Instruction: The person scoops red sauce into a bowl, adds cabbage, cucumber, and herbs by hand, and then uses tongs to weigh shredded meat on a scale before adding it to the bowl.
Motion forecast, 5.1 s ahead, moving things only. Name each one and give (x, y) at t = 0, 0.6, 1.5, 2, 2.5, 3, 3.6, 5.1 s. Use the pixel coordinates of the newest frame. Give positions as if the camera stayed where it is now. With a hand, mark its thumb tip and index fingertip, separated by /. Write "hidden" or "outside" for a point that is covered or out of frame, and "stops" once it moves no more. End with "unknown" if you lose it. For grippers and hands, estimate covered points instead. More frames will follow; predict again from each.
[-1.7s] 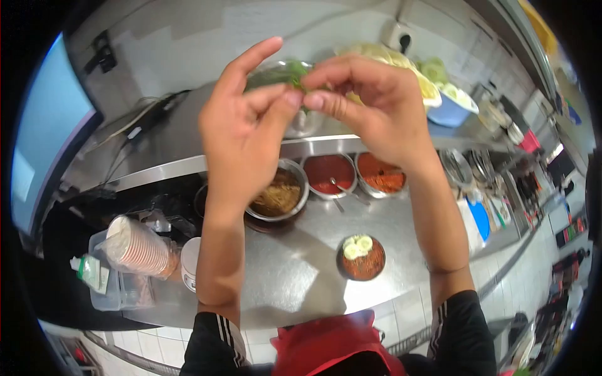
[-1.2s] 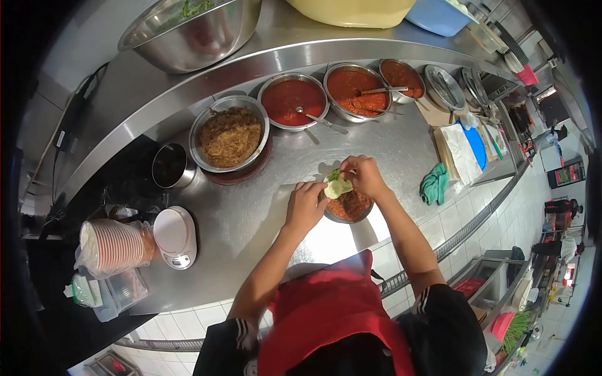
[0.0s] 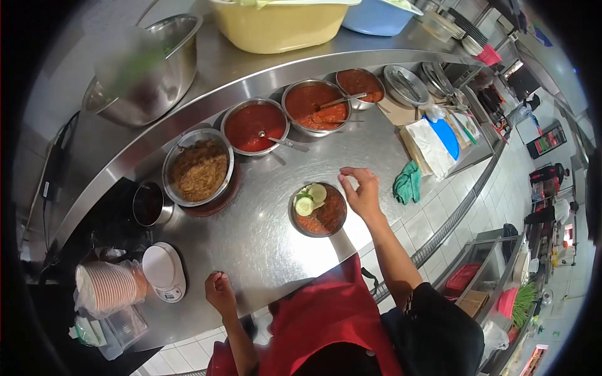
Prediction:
metal tongs: hidden hidden hidden (384, 90) (225, 186) (199, 180) (199, 158) (209, 141)
left hand: (224, 276)/(219, 274) (273, 289)/(273, 292) (344, 315)/(347, 317) (349, 315)/(354, 320) (291, 324)/(296, 326) (281, 323)/(287, 327) stops
right hand: (341, 179)/(342, 172) (414, 94)/(419, 88) (387, 79)/(386, 75) (399, 114)/(392, 107) (251, 179)/(251, 176) (223, 173)/(214, 159) (219, 155)/(223, 144) (229, 145)/(240, 132)

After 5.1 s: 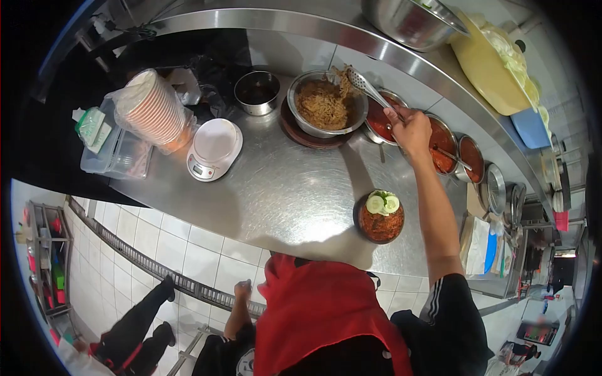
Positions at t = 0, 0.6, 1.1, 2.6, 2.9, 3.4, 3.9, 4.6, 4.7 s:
metal tongs: (373, 93) (397, 231) (445, 220) (457, 207) (459, 222) (379, 174) (268, 136) (258, 135) (258, 134)
white digital kitchen scale: (214, 149) (214, 149) (214, 149) (233, 145) (241, 146) (246, 158) stops
portion of shredded meat: (344, 83) (376, 215) (432, 194) (447, 181) (451, 196) (356, 151) (241, 126) (240, 130) (241, 131)
left hand: (249, 278)/(250, 284) (251, 275)/(250, 278) (212, 244)/(209, 244) (208, 150)/(240, 127) (216, 161)/(247, 129) (215, 189)/(204, 176) (266, 310)/(262, 308) (253, 303)/(250, 302) (249, 300)/(246, 299)
right hand: (386, 110)/(396, 110) (405, 246)/(409, 247) (445, 238)/(439, 245) (454, 233)/(448, 238) (455, 247)/(448, 251) (392, 206)/(389, 205) (287, 152)/(299, 147) (277, 147)/(291, 137) (277, 146)/(291, 136)

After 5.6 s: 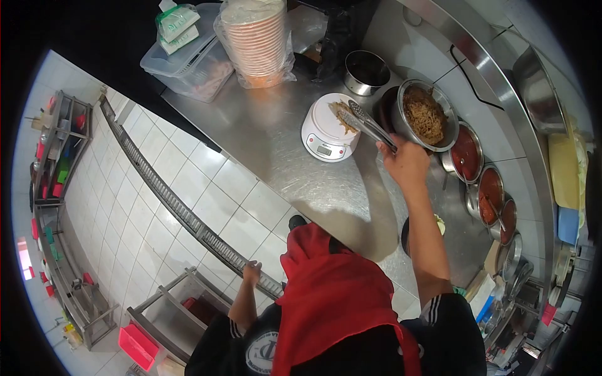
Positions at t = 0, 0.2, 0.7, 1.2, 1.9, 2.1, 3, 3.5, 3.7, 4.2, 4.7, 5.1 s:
metal tongs: (370, 126) (363, 127) (370, 116) (389, 118) (454, 138) (438, 130) (466, 131) (469, 131) (475, 124) (468, 122) (471, 122) (468, 129)
portion of shredded meat: (343, 115) (346, 113) (341, 97) (339, 114) stops
right hand: (382, 144)/(393, 138) (374, 144)/(384, 139) (385, 136)/(395, 131) (398, 138)/(411, 133) (464, 157)/(472, 156) (450, 146)/(455, 143) (474, 148)/(479, 145) (479, 151)/(483, 151) (485, 147)/(488, 146) (478, 145)/(481, 146) (482, 145)/(484, 148) (478, 151)/(482, 151)

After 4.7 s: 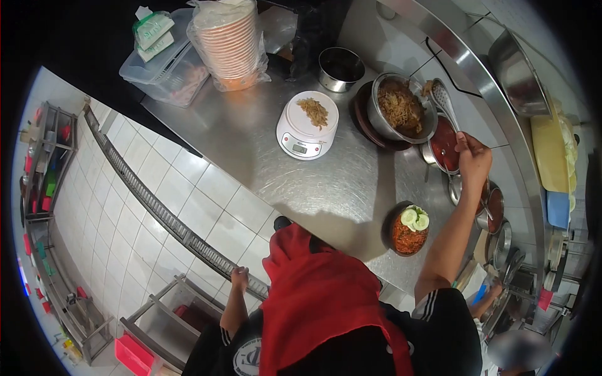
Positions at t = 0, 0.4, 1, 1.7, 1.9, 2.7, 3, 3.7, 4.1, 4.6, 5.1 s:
metal tongs: (448, 111) (446, 118) (413, 126) (450, 107) (397, 111) (362, 103) (357, 110) (425, 110) (413, 130) (425, 124) (430, 122)
right hand: (461, 133)/(464, 136) (457, 139)/(462, 140) (427, 143)/(434, 139) (463, 131)/(469, 130) (414, 131)/(421, 128) (375, 119)/(381, 110) (372, 125)/(377, 125) (435, 128)/(437, 121) (427, 148)/(425, 140) (443, 146)/(445, 134) (445, 145)/(450, 139)

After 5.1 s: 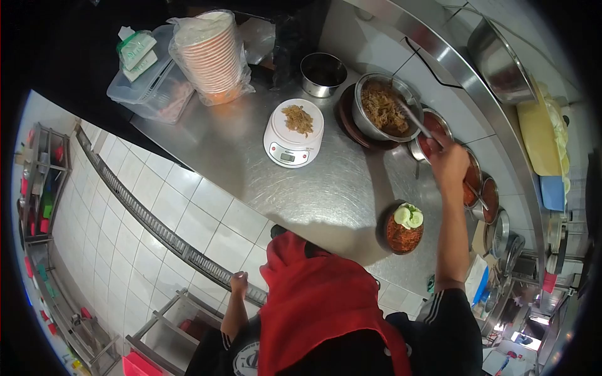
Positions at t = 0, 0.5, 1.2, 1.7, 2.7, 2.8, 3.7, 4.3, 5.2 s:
metal tongs: (414, 119) (397, 102) (350, 112) (350, 109) (343, 117) (345, 111) (420, 108) (309, 120) (427, 236)
portion of shredded meat: (298, 119) (298, 119) (298, 119) (298, 119) (298, 119) (298, 119) (298, 119) (297, 118) (411, 216)
right hand: (431, 140)/(436, 134) (422, 126)/(426, 118) (371, 133)/(379, 118) (369, 128)/(376, 116) (370, 132)/(371, 124) (374, 129)/(377, 121) (431, 133)/(436, 131) (327, 137)/(329, 130) (432, 258)/(437, 250)

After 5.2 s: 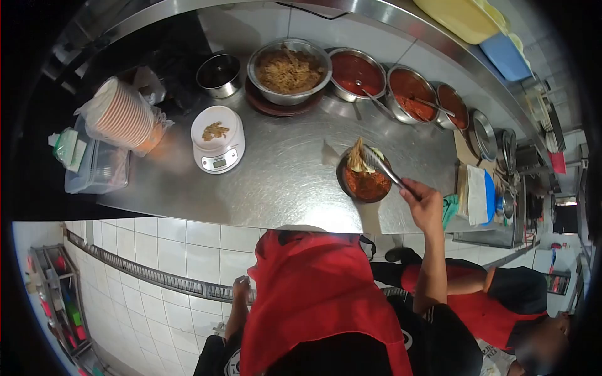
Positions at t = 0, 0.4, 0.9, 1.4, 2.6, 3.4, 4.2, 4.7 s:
metal tongs: (385, 170) (391, 190) (381, 196) (228, 131) (365, 192) (383, 195) (378, 187) (387, 191)
portion of shredded meat: (358, 158) (359, 182) (358, 180) (358, 180) (358, 180) (360, 180) stops
left hand: (247, 275)/(245, 274) (238, 263)/(236, 263) (246, 264)/(245, 266) (248, 259)/(245, 259) (241, 258)/(238, 256) (243, 265)/(242, 263) (250, 272)/(245, 270) (247, 269)/(244, 267)
right hand: (402, 191)/(405, 180) (404, 209)/(407, 198) (392, 213)/(394, 201) (251, 140)/(248, 127) (379, 212)/(381, 203) (395, 211)/(395, 202) (398, 207)/(397, 200) (401, 210)/(400, 201)

